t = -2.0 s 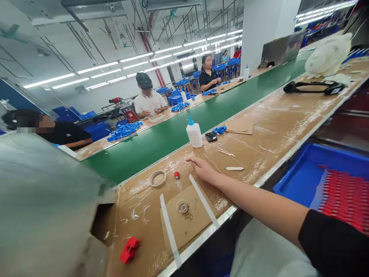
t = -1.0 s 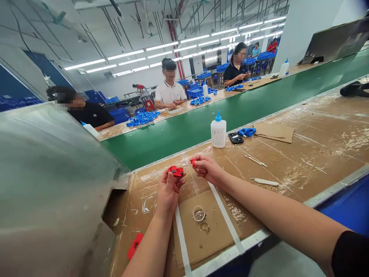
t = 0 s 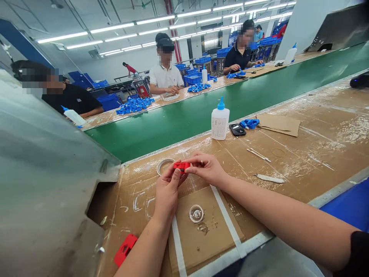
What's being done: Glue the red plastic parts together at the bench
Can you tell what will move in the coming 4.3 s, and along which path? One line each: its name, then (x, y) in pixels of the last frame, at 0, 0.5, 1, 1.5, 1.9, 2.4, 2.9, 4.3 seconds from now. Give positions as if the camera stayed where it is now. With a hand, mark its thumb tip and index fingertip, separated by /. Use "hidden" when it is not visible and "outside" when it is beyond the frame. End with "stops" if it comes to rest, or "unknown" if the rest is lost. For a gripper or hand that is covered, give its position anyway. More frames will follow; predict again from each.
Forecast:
red plastic toy body: (179, 167) (177, 168) (177, 169) (170, 173) (179, 177) (171, 177) (175, 184) (187, 188)
left hand: (178, 168)/(179, 160) (177, 169)/(181, 162) (183, 168)/(181, 161) (182, 172)/(174, 173) (189, 178)/(181, 166) (185, 176)/(180, 172) (190, 196)/(183, 172) (202, 193)/(196, 188)
right hand: (185, 170)/(182, 164) (182, 171)/(180, 166) (184, 170)/(182, 165) (186, 169)/(190, 173) (184, 167)/(182, 172) (184, 170)/(184, 177) (185, 174)/(183, 181) (186, 213)/(189, 188)

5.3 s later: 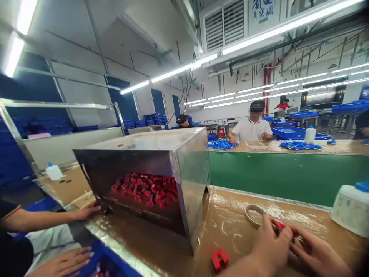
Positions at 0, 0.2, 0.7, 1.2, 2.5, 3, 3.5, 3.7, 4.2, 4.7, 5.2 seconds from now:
red plastic toy body: (278, 226) (284, 233) (293, 241) (296, 242) (287, 235) (291, 238) (298, 232) (288, 237) (286, 234) (290, 239) (281, 233)
left hand: (292, 232)/(284, 228) (289, 229)/(286, 231) (292, 228)/(301, 252) (296, 229)/(298, 248) (283, 223)/(300, 237) (284, 226)/(301, 236) (195, 272)/outside outside (287, 223)/(287, 241) (290, 227)/(287, 243) (292, 233)/(281, 242)
right hand: (288, 242)/(286, 235) (290, 243)/(286, 236) (287, 248)/(283, 238) (287, 247)/(294, 248) (288, 246)/(288, 241) unknown

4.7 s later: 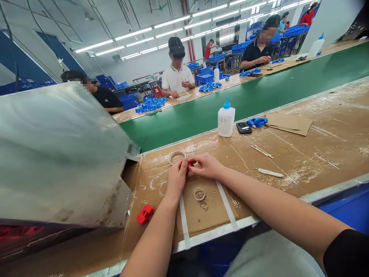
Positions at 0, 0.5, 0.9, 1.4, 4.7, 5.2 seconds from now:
red plastic toy body: (190, 165) (185, 165) (182, 162) outside (181, 162) (185, 164)
cotton swab glue applicator: hidden hidden hidden hidden (210, 141) (195, 176)
left hand: (187, 159)/(190, 169) (190, 161)/(187, 170) (188, 161)/(185, 168) outside (192, 166)/(183, 158) (193, 168)/(189, 159)
right hand: (190, 168)/(188, 166) (190, 170)/(188, 170) (194, 160)/(193, 162) (198, 160)/(197, 162) (207, 135)/(207, 147) (193, 169)/(195, 177)

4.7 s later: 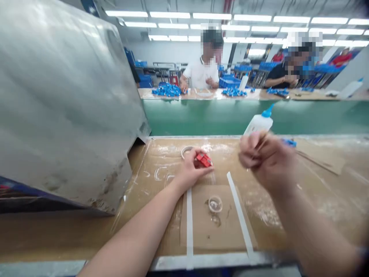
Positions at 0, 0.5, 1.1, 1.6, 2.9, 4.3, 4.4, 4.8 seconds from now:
red plastic toy body: (202, 160) (205, 164) (205, 166) (207, 169) (208, 172) (204, 164) (204, 161) (199, 156)
cotton swab glue applicator: (259, 147) (222, 183) (215, 198) (218, 182) (214, 166) (218, 196) (216, 199) (219, 197)
left hand: (215, 168)/(205, 155) (215, 170)/(210, 159) (215, 174)/(208, 164) (215, 179)/(211, 166) (217, 183)/(212, 171) (214, 173)/(208, 160) (212, 169)/(206, 156) (208, 161)/(199, 153)
right hand: (256, 139)/(251, 153) (223, 173)/(220, 183) (217, 199)/(218, 204) (220, 173)/(218, 181) (218, 161)/(215, 165) (222, 192)/(215, 193) (221, 204)/(211, 199) (210, 165)/(210, 159)

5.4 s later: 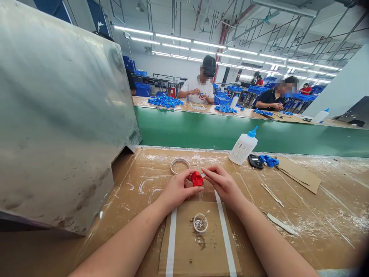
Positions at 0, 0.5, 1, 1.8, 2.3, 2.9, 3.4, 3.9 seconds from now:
left hand: (203, 189)/(200, 175) (202, 189)/(198, 174) (203, 191)/(199, 178) (200, 188)/(198, 175) (201, 194)/(201, 178) (201, 177)/(201, 171) (194, 175)/(195, 165) (207, 187)/(202, 172)
right hand: (208, 178)/(200, 168) (210, 172)/(206, 168) (204, 177)/(198, 175) (201, 178)/(196, 176) (202, 182)/(202, 178) (203, 180)/(199, 171) (210, 177)/(205, 168) (212, 186)/(201, 169)

